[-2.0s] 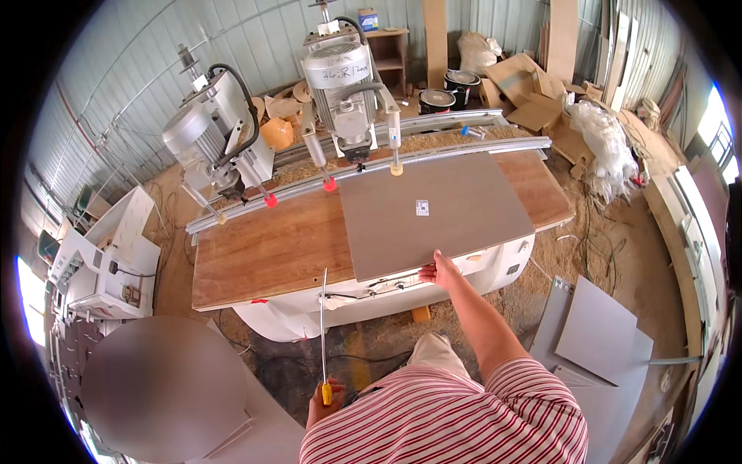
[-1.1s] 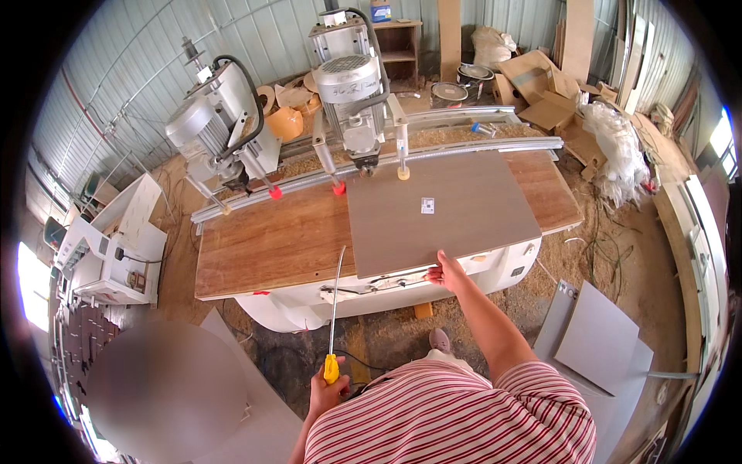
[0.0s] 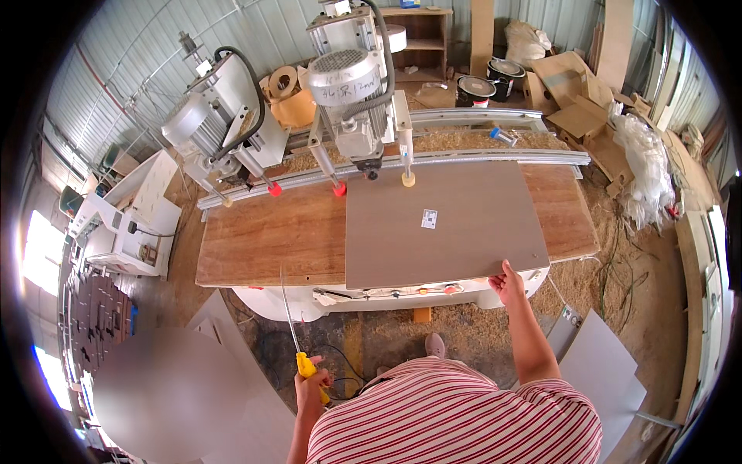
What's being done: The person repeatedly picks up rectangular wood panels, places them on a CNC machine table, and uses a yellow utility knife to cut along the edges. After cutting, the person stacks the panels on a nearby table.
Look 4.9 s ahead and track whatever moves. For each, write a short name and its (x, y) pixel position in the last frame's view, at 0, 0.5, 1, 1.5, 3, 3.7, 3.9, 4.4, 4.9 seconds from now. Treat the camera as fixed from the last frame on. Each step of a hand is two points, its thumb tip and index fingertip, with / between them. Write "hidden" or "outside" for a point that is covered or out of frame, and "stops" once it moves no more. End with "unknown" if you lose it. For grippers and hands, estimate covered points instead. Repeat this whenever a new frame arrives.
yellow air blow gun with long metal nozzle: (305, 364) (332, 368) (302, 388) (293, 385) (295, 381) (308, 333) (326, 320) (309, 392) outside
brown rectangular wood panel with white label: (443, 223) (397, 229) (326, 235) (320, 236) (320, 237) (309, 242) (310, 266) (273, 340) (252, 448)
left hand: (324, 372)/(320, 359) (347, 383)/(347, 368) (317, 398)/(315, 387) (306, 399)/(305, 387) (309, 399)/(312, 385) (326, 326)/(320, 325) (339, 311)/(334, 312) (320, 380)/(316, 380) (311, 459)/(314, 456)
right hand: (506, 260)/(498, 267) (447, 270)/(444, 273) (363, 273)/(362, 276) (360, 270)/(359, 273) (409, 276)/(410, 281) (407, 285)/(408, 286) (411, 327)/(407, 324) (369, 305)/(360, 296) (273, 413)/(271, 411)

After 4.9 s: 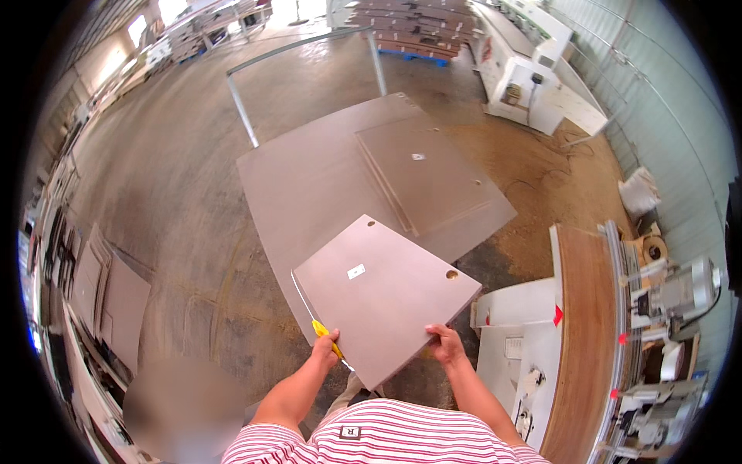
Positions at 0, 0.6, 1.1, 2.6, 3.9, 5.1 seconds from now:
yellow air blow gun with long metal nozzle: (320, 329) (279, 284) (361, 333) outside outside (532, 443)
brown rectangular wood panel with white label: (380, 295) (331, 239) (332, 212) stops
left hand: (338, 331)/(339, 330) (294, 288)/(295, 289) (362, 347)/(368, 337) outside outside (527, 447)/(537, 440)
right hand: (429, 328)/(429, 321) (389, 285)/(380, 287) (465, 419)/(461, 418) (304, 442)/(295, 435) outside outside

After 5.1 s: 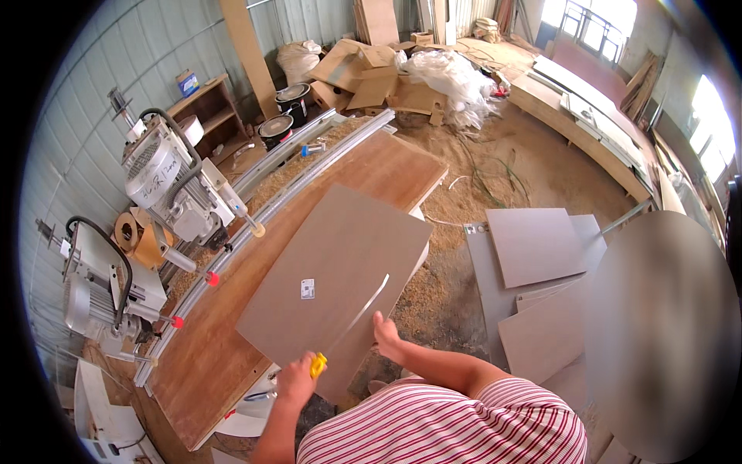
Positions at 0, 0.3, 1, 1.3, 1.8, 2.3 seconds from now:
yellow air blow gun with long metal nozzle: (318, 364) (295, 401) (322, 420) (313, 425) (306, 421) (316, 418)
brown rectangular wood panel with white label: (335, 282) (318, 272) (310, 248) stops
left hand: (324, 368)/(311, 359) (305, 398)/(292, 399) (328, 413)/(323, 416) (320, 418)/(319, 420) (315, 415)/(314, 417) (323, 411)/(324, 414)
right hand: (377, 312)/(376, 320) (359, 300)/(355, 309) (342, 279)/(338, 293) stops

